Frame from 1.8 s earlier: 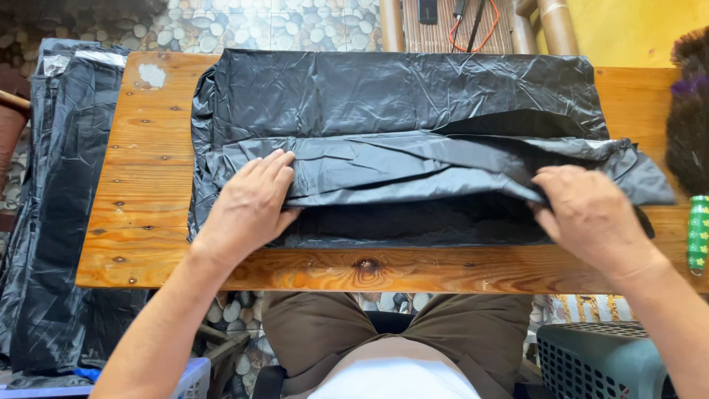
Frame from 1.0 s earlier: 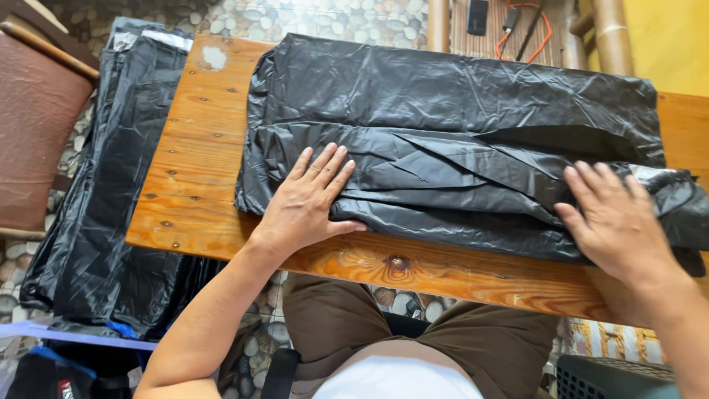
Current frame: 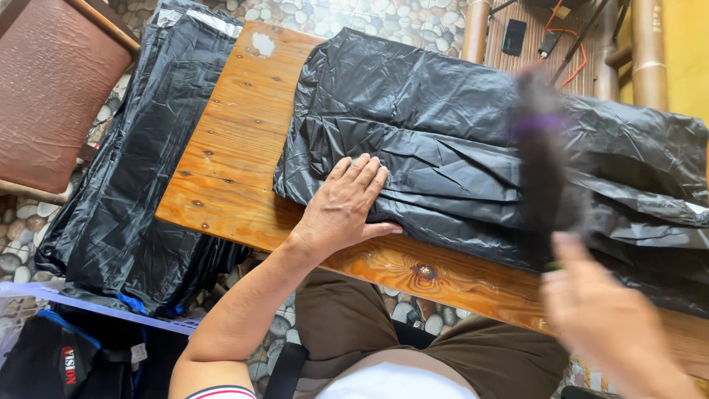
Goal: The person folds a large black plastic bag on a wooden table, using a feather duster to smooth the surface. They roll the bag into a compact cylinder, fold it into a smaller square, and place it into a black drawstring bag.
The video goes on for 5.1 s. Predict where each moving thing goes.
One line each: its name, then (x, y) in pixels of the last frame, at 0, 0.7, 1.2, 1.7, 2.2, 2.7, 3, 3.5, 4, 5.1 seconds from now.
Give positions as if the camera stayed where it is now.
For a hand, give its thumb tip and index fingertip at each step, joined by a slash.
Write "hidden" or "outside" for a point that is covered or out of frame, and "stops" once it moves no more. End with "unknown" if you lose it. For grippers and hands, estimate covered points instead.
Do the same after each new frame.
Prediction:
large black plastic bag: (487, 172) (483, 161) (491, 161) (498, 159) (486, 158) (493, 163) (503, 164) (499, 161) (498, 166) (491, 169)
feather duster with green handle: (545, 183) (539, 166) (556, 189) (470, 164) (553, 168) (469, 192) (453, 166) (638, 161) outside (540, 179)
left hand: (401, 229)/(385, 167) (403, 230)/(379, 170) (402, 229)/(382, 170) (401, 228)/(381, 170) (403, 229)/(383, 170) (403, 229)/(383, 172) (403, 231)/(380, 180) (418, 166)/(402, 156) (451, 173)/(451, 137) (414, 228)/(421, 177)
right hand: (567, 275)/(565, 251) (553, 275)/(564, 228) (581, 300)/(591, 250) (494, 266)/(497, 221) (569, 280)/(579, 237) (521, 297)/(519, 250) (478, 272)/(478, 229) (653, 247)/(661, 232) (707, 270)/outside (540, 295)/(548, 247)

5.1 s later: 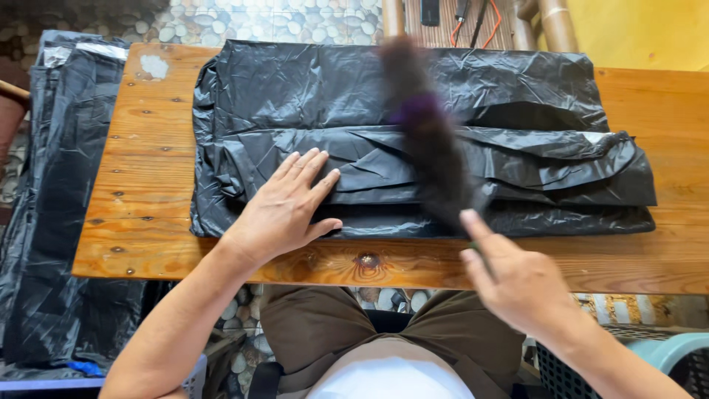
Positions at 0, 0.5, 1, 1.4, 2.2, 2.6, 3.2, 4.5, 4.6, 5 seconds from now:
large black plastic bag: (401, 146) (402, 138) (408, 142) (407, 144) (413, 145) (416, 142) (397, 140) (406, 150) (406, 149) (400, 147)
feather duster with green handle: (432, 150) (561, 132) outside (699, 142) stops
left hand: (342, 222)/(337, 169) (305, 205)/(298, 163) (262, 187)/(274, 150) (253, 139)/(257, 100) (252, 93)/(245, 86) (256, 93)/(249, 73) (308, 121)/(305, 88) (271, 120)/(266, 88) (271, 119)/(264, 86) (263, 132)/(265, 113)
right hand: (469, 257)/(469, 209) (588, 221)/(598, 189) (695, 204)/outside (615, 211)/(633, 137) (524, 123)/(535, 84) (521, 123)/(525, 97) (559, 115)/(565, 94) (467, 244)/(440, 198) (470, 232)/(444, 194) (478, 210)/(445, 187)

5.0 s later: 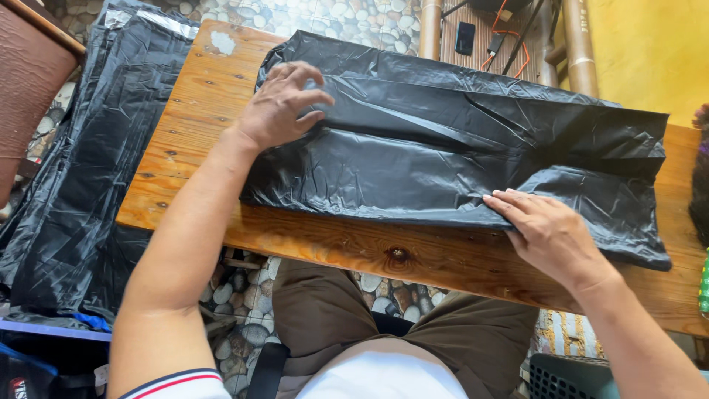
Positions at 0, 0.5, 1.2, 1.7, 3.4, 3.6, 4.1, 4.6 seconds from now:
large black plastic bag: (452, 153) (447, 132) (468, 118) (488, 115) (515, 140) (510, 136) stops
feather duster with green handle: (701, 199) hidden hidden hidden outside outside (426, 160) (616, 174)
left hand: (324, 120)/(331, 102) (211, 136)/(294, 151) (295, 80)/(272, 105) (310, 62)/(291, 67) (367, 101)/(364, 61) (370, 109)/(365, 75) (372, 115)/(367, 80) (370, 109)/(364, 72)
right hand: (513, 224)/(486, 197) (535, 193)/(531, 180) (588, 123)/(605, 122) (687, 101)/outside (698, 237)/outside (708, 237)/outside (487, 257)/(485, 212) (583, 258)/(594, 230)

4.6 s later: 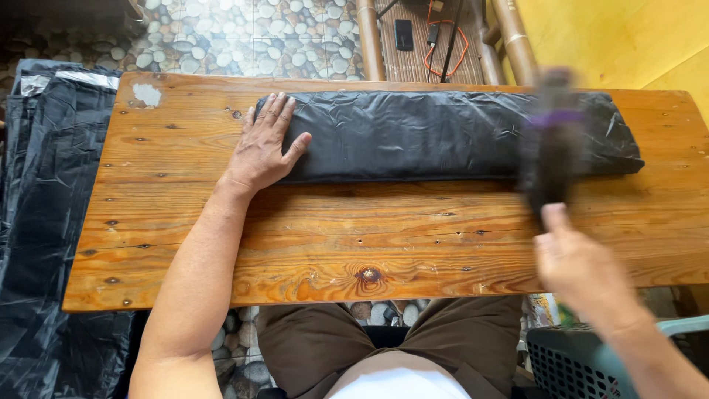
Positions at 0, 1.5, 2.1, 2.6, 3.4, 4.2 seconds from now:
large black plastic bag: (445, 136) (458, 137) (451, 139) (445, 141) (442, 139) (442, 179)
feather duster with green handle: (553, 155) (373, 178) (355, 199) (672, 145) (673, 118) (673, 118)
left hand: (307, 136)/(294, 100) (295, 128)/(273, 91) (295, 136)/(278, 99) (297, 136)/(276, 104) (305, 113)/(280, 94) (285, 151)/(277, 145)
right hand: (540, 243)/(546, 211) (440, 257)/(429, 217) (440, 278)/(426, 234) (658, 205)/(673, 183) (601, 132)/(608, 139) (607, 160)/(602, 157)

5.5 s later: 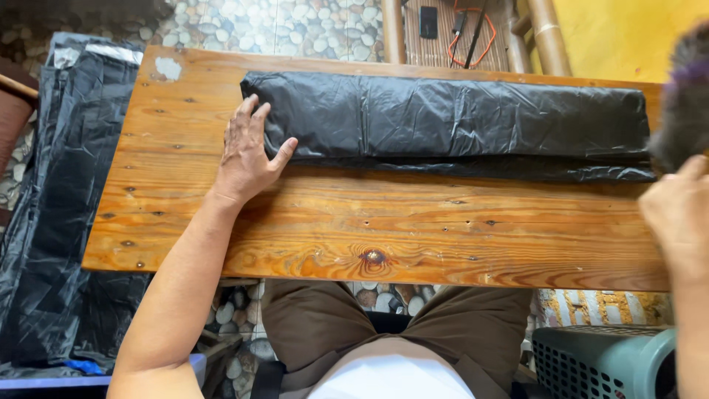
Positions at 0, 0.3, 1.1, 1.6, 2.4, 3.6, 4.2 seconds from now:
large black plastic bag: (449, 125) (449, 130) (433, 130) (429, 128) stops
feather duster with green handle: (687, 111) (424, 137) (600, 159) (468, 153) (657, 155) (697, 136) (697, 128)
left hand: (292, 143)/(268, 106) (298, 149)/(265, 106) (298, 152)/(268, 106) (296, 152)/(263, 103) (284, 161)/(285, 106) (395, 170)/(407, 155) (391, 163)/(398, 154)
right hand: (672, 185)/(683, 185) (456, 238)/(452, 196) (575, 240)/(587, 216) (491, 244)/(492, 212) (630, 219)/(646, 200) (497, 184)/(497, 155) (665, 202)/(697, 193)

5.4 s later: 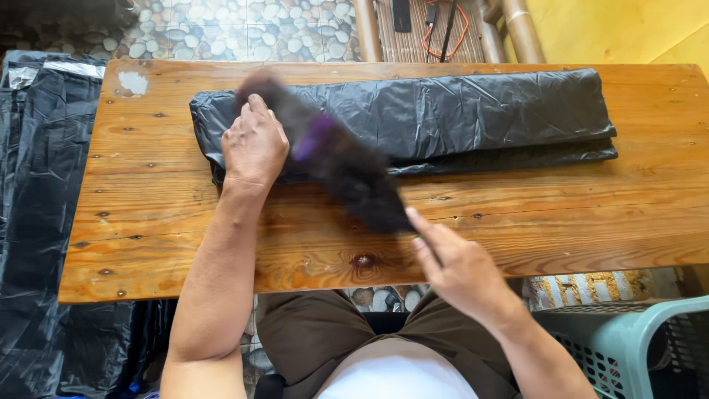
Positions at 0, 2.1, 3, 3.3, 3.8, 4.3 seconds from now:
large black plastic bag: (404, 126) (411, 129) (432, 140) (435, 144) (438, 156) (408, 77)
feather duster with green handle: (343, 164) (660, 93) (648, 84) (648, 84) (648, 84) hidden
left hand: (271, 116)/(254, 100) (258, 127)/(200, 91) (254, 120)/(232, 105) (241, 128)/(237, 130) (242, 163)/(234, 152) (207, 114)/(195, 91)
right hand: (413, 247)/(399, 213) (653, 118)/(671, 112) (591, 133)/(594, 124) (598, 130)/(594, 129) (604, 152)/(592, 143) (618, 117)/(607, 99)

